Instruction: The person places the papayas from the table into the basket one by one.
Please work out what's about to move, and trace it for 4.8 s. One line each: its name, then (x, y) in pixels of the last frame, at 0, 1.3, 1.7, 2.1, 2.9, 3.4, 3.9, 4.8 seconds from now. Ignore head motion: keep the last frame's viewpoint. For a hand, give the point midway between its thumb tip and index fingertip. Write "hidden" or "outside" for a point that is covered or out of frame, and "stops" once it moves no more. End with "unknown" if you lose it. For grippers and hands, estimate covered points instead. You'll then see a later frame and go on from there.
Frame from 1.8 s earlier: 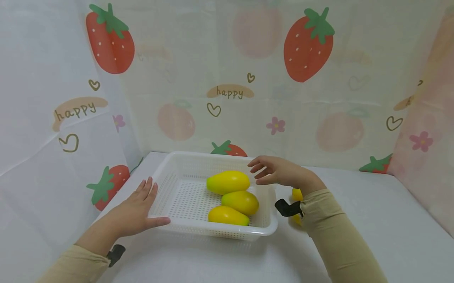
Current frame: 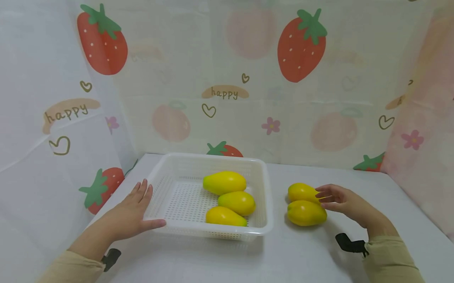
yellow papaya: (306, 213) (306, 216) (306, 216) (306, 216) (305, 201) (304, 181) (281, 169) (233, 166)
right hand: (308, 194) (304, 211) (304, 210) (306, 207) (306, 194) (307, 176) (287, 165) (240, 162)

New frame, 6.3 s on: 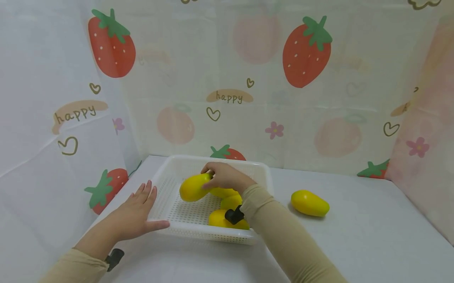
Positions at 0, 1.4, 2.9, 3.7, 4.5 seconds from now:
yellow papaya: (196, 187) (206, 204) stops
right hand: (200, 179) (218, 162) (304, 181) (307, 195) (303, 197)

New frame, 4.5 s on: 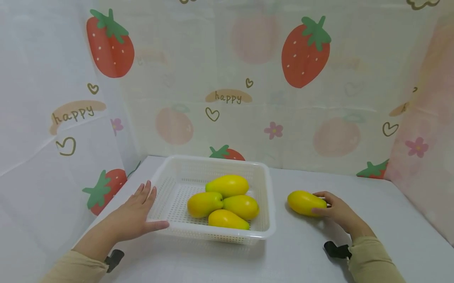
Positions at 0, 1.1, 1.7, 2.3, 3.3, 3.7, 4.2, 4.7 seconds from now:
yellow papaya: (307, 204) (291, 180) (262, 175) (233, 182) (204, 192) (201, 204) (179, 208) (179, 208)
right hand: (302, 198) (289, 175) (263, 171) (235, 176) (206, 184) (203, 190) (207, 189) (211, 185)

